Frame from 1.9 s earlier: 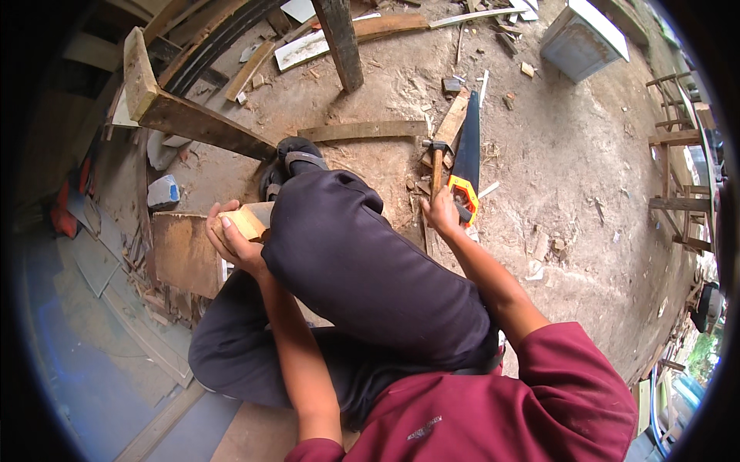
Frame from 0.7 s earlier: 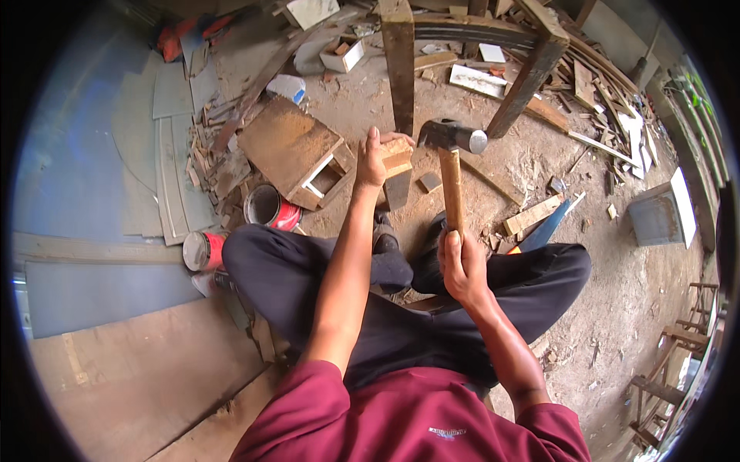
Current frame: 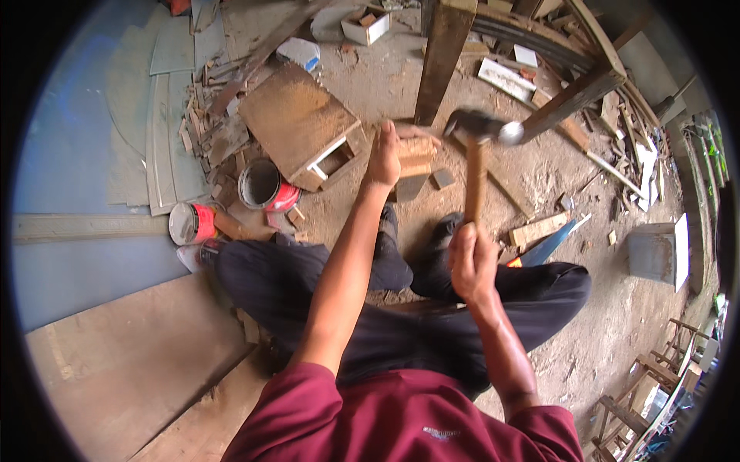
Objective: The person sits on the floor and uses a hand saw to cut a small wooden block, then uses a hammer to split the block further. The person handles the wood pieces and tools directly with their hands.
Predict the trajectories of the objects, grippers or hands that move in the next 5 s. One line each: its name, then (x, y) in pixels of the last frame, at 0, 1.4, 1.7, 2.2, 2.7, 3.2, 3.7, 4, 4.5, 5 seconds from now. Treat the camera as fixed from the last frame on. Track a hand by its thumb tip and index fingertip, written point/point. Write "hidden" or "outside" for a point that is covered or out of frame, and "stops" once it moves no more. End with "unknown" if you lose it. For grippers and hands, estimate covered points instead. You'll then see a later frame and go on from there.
claw hammer with wooden handle: (476, 167) (459, 194) (466, 186) (455, 160) (437, 171) (451, 162) (485, 152) (475, 156) (485, 164) (452, 176)
left hand: (379, 119)/(432, 141) (371, 109)/(428, 132) (375, 100)/(427, 126) (366, 90)/(414, 112) (374, 94)/(423, 117) (385, 102)/(425, 122) (386, 102)/(429, 126) (387, 103)/(428, 127) (384, 103)/(430, 128) (390, 109)/(431, 130)
right hand: (465, 227)/(457, 240) (439, 227)/(438, 232) (441, 222)/(437, 228) (436, 204)/(431, 211) (435, 207)/(434, 214) (443, 205)/(440, 213) (458, 204)/(449, 217) (460, 205)/(453, 222) (457, 209)/(451, 225) (448, 213)/(445, 226)

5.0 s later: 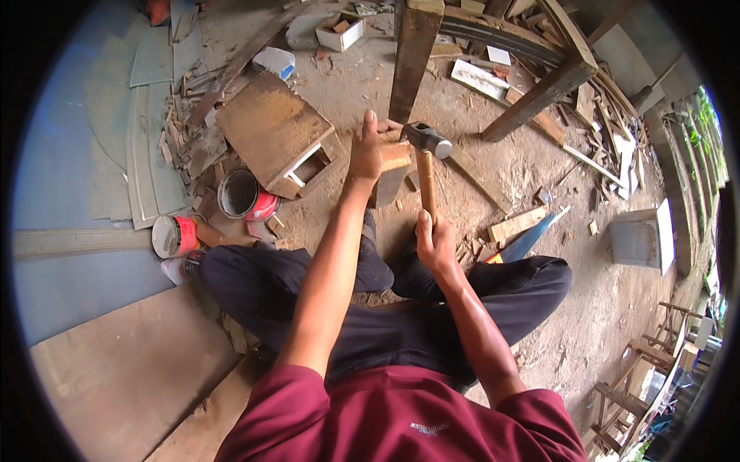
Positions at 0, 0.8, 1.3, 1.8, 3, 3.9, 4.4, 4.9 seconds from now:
claw hammer with wooden handle: (425, 171) (425, 176) (484, 166) (440, 180) (446, 180) (417, 190) (428, 180) (453, 179)
wooden beam with notched end: (392, 171) (390, 167) (398, 163) (391, 164) (393, 165) (389, 169) (383, 160) (373, 159)
left hand: (362, 109)/(403, 128) (353, 103)/(400, 122) (372, 110)/(413, 133) (355, 110)/(401, 130) (354, 114)/(402, 130) (354, 117)/(400, 133) (342, 108)/(392, 124) (398, 160)/(372, 143)
right hand: (423, 207)/(422, 221) (421, 213)/(421, 223) (445, 216)/(432, 227) (424, 218)/(423, 230) (431, 220)/(428, 233) (413, 219)/(413, 231) (420, 212)/(413, 229) (431, 204)/(430, 218)

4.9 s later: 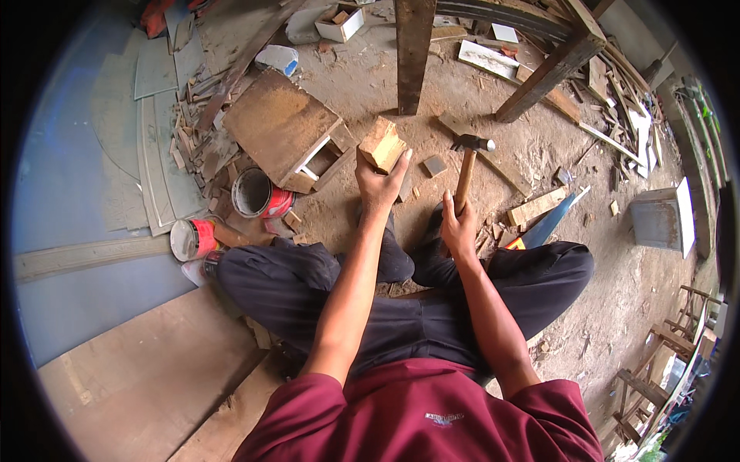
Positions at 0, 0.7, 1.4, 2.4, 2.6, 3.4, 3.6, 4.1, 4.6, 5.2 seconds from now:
claw hammer with wooden handle: (467, 169) (467, 166) (521, 186) (463, 169) (421, 176) (279, 79) (267, 61) (282, 57) (280, 91) (254, 50)
wooden beam with notched end: (383, 152) (366, 141) (429, 156) (288, 119) (293, 142) (282, 111) (281, 110) (283, 107) (281, 110) (285, 113)
left hand: (409, 153)/(381, 136) (398, 103)/(386, 79) (449, 138)/(432, 120) (257, 63)/(240, 80) (261, 97)/(248, 108) (278, 108)/(267, 117) (280, 109)/(267, 119) (281, 108)/(267, 118) (279, 110)/(266, 118) (284, 115)/(270, 122)
right hand: (446, 195)/(446, 209) (445, 189)/(443, 202) (496, 194)/(489, 200) (443, 204)/(442, 210) (403, 210)/(410, 217) (284, 89)/(297, 96) (276, 84)/(281, 74) (284, 78)/(293, 73) (291, 97)/(299, 94) (260, 62)/(273, 73)

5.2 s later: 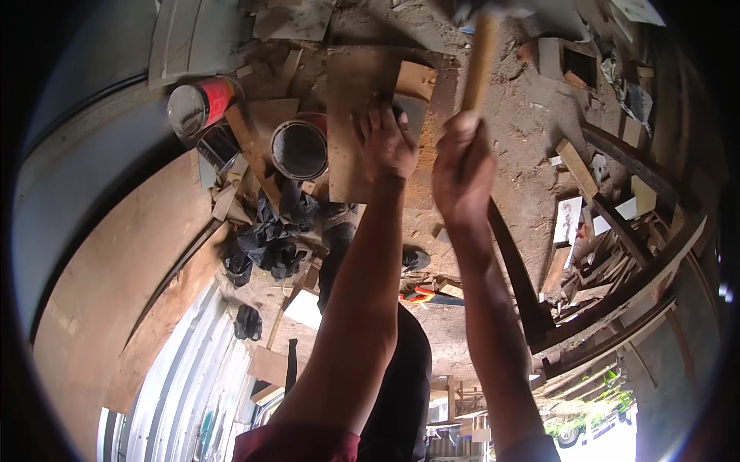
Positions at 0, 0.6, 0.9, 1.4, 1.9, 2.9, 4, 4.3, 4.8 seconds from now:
claw hammer with wooden handle: (481, 64) (459, 88) (487, 55) (523, 46) (472, 78) (443, 117) (445, 103) (505, 50) (442, 122)
right hand: (459, 125)/(451, 135) (449, 138)/(446, 144) (469, 112)/(452, 133) (484, 111)/(464, 134) (459, 126)/(448, 143) (441, 159)/(434, 175) (438, 143)/(438, 159) (459, 118)/(444, 145) (436, 151)/(433, 165)

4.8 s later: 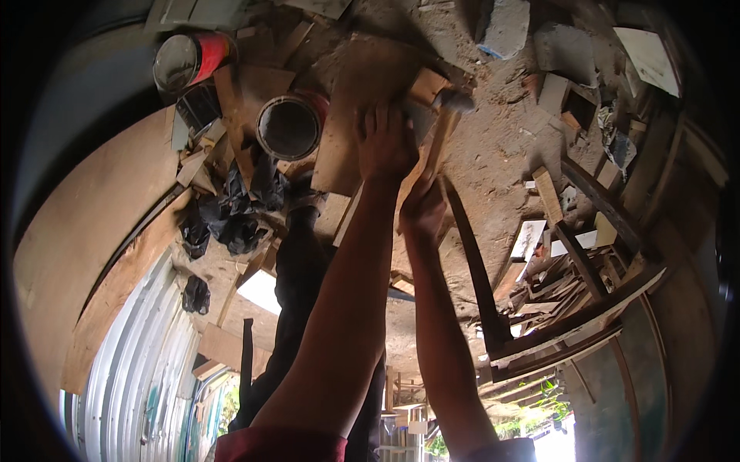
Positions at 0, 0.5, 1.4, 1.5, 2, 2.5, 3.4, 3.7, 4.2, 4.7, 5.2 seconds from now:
claw hammer with wooden handle: (443, 133) (452, 132) (505, 86) (485, 113) (448, 139) (463, 108) (515, 83) (448, 126) (521, 88) (445, 136) (494, 95)
right hand: (432, 160)/(423, 171) (442, 168)/(428, 178) (470, 138)/(443, 160) (450, 151)/(432, 168) (441, 173)/(428, 183) (449, 156)/(428, 173) (475, 143)/(447, 164) (435, 180)/(424, 194) (478, 134)/(448, 153) (431, 173)/(429, 175) (462, 138)/(440, 164)

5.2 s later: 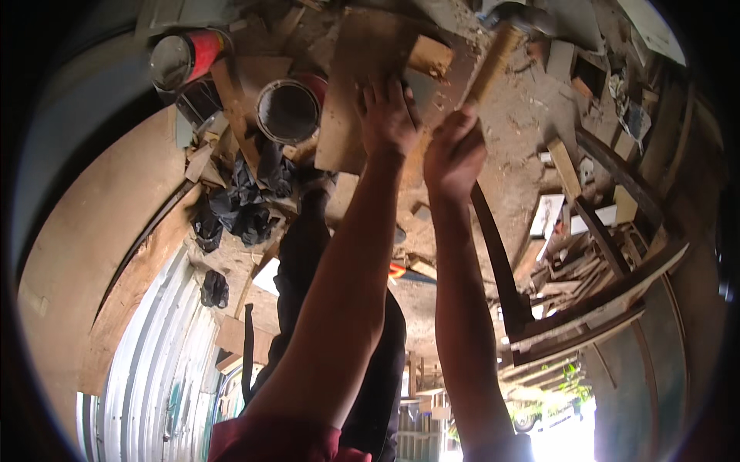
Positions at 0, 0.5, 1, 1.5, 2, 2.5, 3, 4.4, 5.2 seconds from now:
claw hammer with wooden handle: (495, 60) (425, 112) (473, 201) (422, 202) (410, 253) (385, 342) stops
wooden beam with notched end: (416, 92) (411, 93) (392, 143) (378, 153) (451, 259) (408, 393) (353, 386) (361, 404) (411, 396)
left hand: (407, 88)/(392, 69) (409, 89)/(395, 72) (427, 93)/(394, 75) (429, 117)/(426, 90) (446, 262)/(453, 260) (391, 380)/(408, 395) (370, 405)/(385, 419) (369, 414)/(389, 416) (405, 381)/(417, 414)
right hand: (465, 105)/(445, 135) (423, 153)/(422, 167) (448, 235)/(432, 240) (417, 221)/(429, 222) (429, 299)/(465, 287) (392, 414)/(400, 414) (422, 429)/(433, 434) (407, 440)/(414, 438) (405, 403)/(416, 404)

